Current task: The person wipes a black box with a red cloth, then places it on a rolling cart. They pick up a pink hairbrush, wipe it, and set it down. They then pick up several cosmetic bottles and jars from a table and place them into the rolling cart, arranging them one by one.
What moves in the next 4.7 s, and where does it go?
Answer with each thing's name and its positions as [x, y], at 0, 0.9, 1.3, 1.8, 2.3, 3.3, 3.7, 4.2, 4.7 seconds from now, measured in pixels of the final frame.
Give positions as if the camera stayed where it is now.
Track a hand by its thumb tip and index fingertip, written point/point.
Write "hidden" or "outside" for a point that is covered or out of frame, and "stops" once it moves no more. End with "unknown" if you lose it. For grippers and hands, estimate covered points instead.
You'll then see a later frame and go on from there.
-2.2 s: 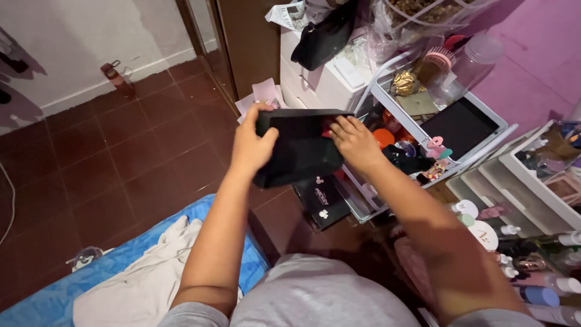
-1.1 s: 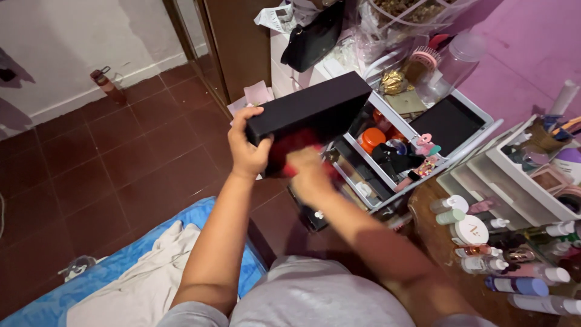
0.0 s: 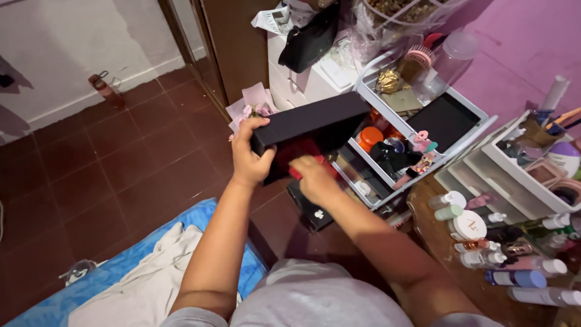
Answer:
black box: [309, 132] [275, 113] [290, 123] [297, 130] [294, 143] [322, 121] [344, 120] [401, 117] [422, 99]
red cloth: [304, 159] [370, 114] [291, 143] [277, 148] [329, 116] [361, 136] [352, 162] [480, 142] [462, 142]
left hand: [275, 147]/[268, 123] [230, 132]/[216, 125] [256, 127]/[242, 122] [257, 124]/[248, 121] [262, 126]/[252, 114] [277, 150]/[275, 150] [296, 138]/[296, 141] [351, 109]/[347, 114] [391, 87]/[377, 91]
right hand: [307, 176]/[290, 165] [376, 118]/[389, 104] [280, 154]/[265, 137] [279, 161]/[265, 157] [323, 128]/[321, 126] [356, 129]/[344, 117] [361, 152]/[351, 147] [510, 139]/[504, 138] [496, 117]/[495, 124]

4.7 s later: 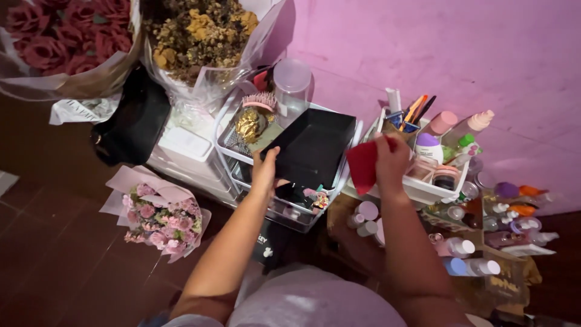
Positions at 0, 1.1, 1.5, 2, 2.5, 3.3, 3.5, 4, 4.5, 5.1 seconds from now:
red cloth: [363, 165] [337, 169] [336, 176] [336, 192] [337, 208] [339, 194] [331, 173] [325, 164] [312, 163] [316, 163]
left hand: [279, 145]/[269, 148] [297, 147]/[291, 139] [298, 153]/[292, 143] [297, 157]/[292, 142] [291, 163]/[291, 151] [289, 154]/[291, 151] [286, 137]/[289, 131] [301, 132]/[296, 133] [283, 135]/[283, 131] [292, 131]/[295, 133]
right hand: [376, 133]/[379, 139] [329, 175]/[338, 167] [332, 183]/[340, 175] [331, 181]/[336, 174] [331, 184]/[336, 178] [329, 171]/[335, 164] [323, 146]/[329, 142] [319, 143]/[323, 139] [308, 144]/[310, 132] [313, 142]/[317, 137]

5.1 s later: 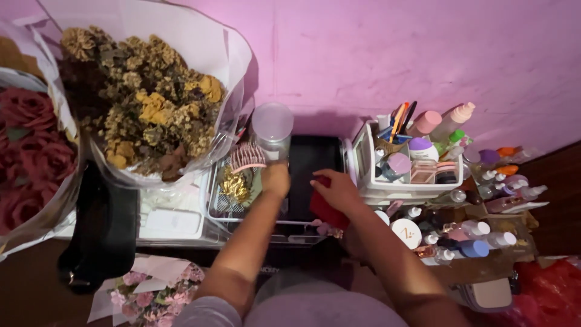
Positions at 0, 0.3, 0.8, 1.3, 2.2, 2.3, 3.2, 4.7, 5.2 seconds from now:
red cloth: [326, 205] [326, 206] [326, 207] [325, 208] [329, 209] [325, 207] [351, 250] [524, 240] [498, 222]
olive green wallet: [258, 186] [256, 185] [270, 202] [274, 198] [273, 202] [271, 202] [267, 180] stops
small white flower-shaped clip: hidden hidden hidden hidden [281, 171] [281, 174] [349, 221] hidden hidden
left hand: [280, 170]/[284, 169] [280, 168]/[284, 164] [277, 180]/[278, 171] [284, 168]/[281, 165] [278, 177]/[275, 173] [281, 182]/[277, 177] [342, 207]/[346, 206] [512, 223]/[504, 216] [535, 202]/[540, 216]
right hand: [316, 184]/[316, 176] [316, 183]/[316, 175] [315, 184]/[314, 176] [313, 187]/[313, 180] [319, 187]/[319, 176] [315, 189]/[319, 168] [351, 233]/[352, 220] [559, 260]/[580, 255] [560, 236]/[565, 229]

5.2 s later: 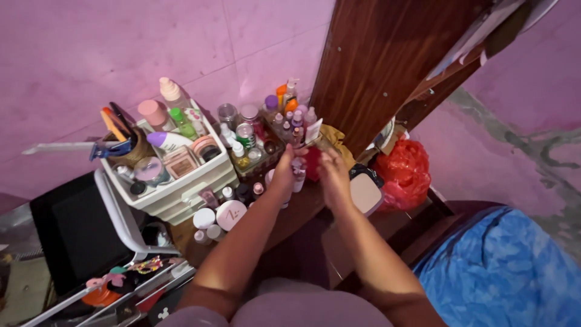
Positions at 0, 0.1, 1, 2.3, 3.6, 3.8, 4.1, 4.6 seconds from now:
left hand: [289, 144]/[306, 151] [289, 137]/[302, 152] outside outside outside outside outside outside
right hand: [324, 159]/[331, 148] [317, 151]/[307, 149] [57, 229]/[71, 253] outside [78, 269]/[74, 267] [89, 275]/[92, 269] [63, 313]/[84, 303] [58, 263]/[59, 261]

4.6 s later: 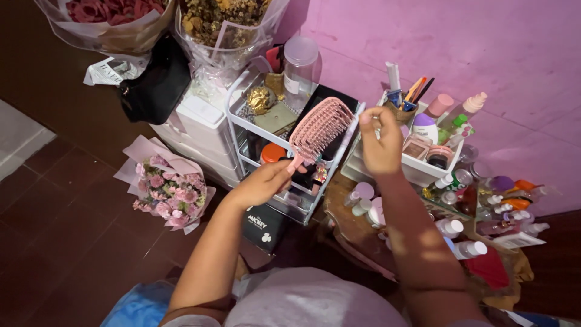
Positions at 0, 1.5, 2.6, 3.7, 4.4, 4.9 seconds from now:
pink hairbrush: [317, 134] [322, 132] [321, 132] [307, 127] stops
left hand: [293, 169]/[290, 186] [298, 169]/[294, 189] [294, 164]/[298, 178] [282, 155]/[291, 169] [282, 157]/[294, 167] [277, 155]/[293, 169]
right hand: [364, 115]/[362, 114] [316, 162]/[298, 143] [347, 147]/[347, 150] [337, 140]/[329, 150] [339, 135]/[332, 144] [368, 122]/[364, 127]

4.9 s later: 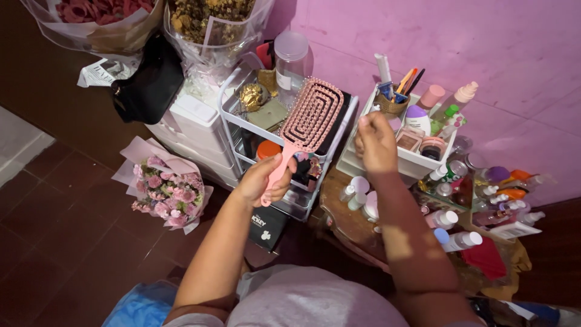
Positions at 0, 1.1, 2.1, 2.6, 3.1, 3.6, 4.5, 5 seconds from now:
pink hairbrush: [308, 125] [309, 123] [319, 118] [315, 121] [320, 119] [325, 122] [300, 116] [274, 107]
left hand: [276, 154]/[293, 167] [282, 154]/[297, 165] [302, 160]/[304, 174] [293, 158]/[304, 171] [301, 161]/[306, 178] [308, 165]/[309, 169] [281, 150]/[297, 162] [256, 141]/[276, 149]
right hand: [366, 117]/[363, 122] [318, 162]/[322, 173] [313, 152]/[309, 156] [353, 133]/[351, 142] [314, 146]/[315, 141] [316, 143]/[318, 143] [378, 116]/[376, 120] [424, 107]/[425, 110]

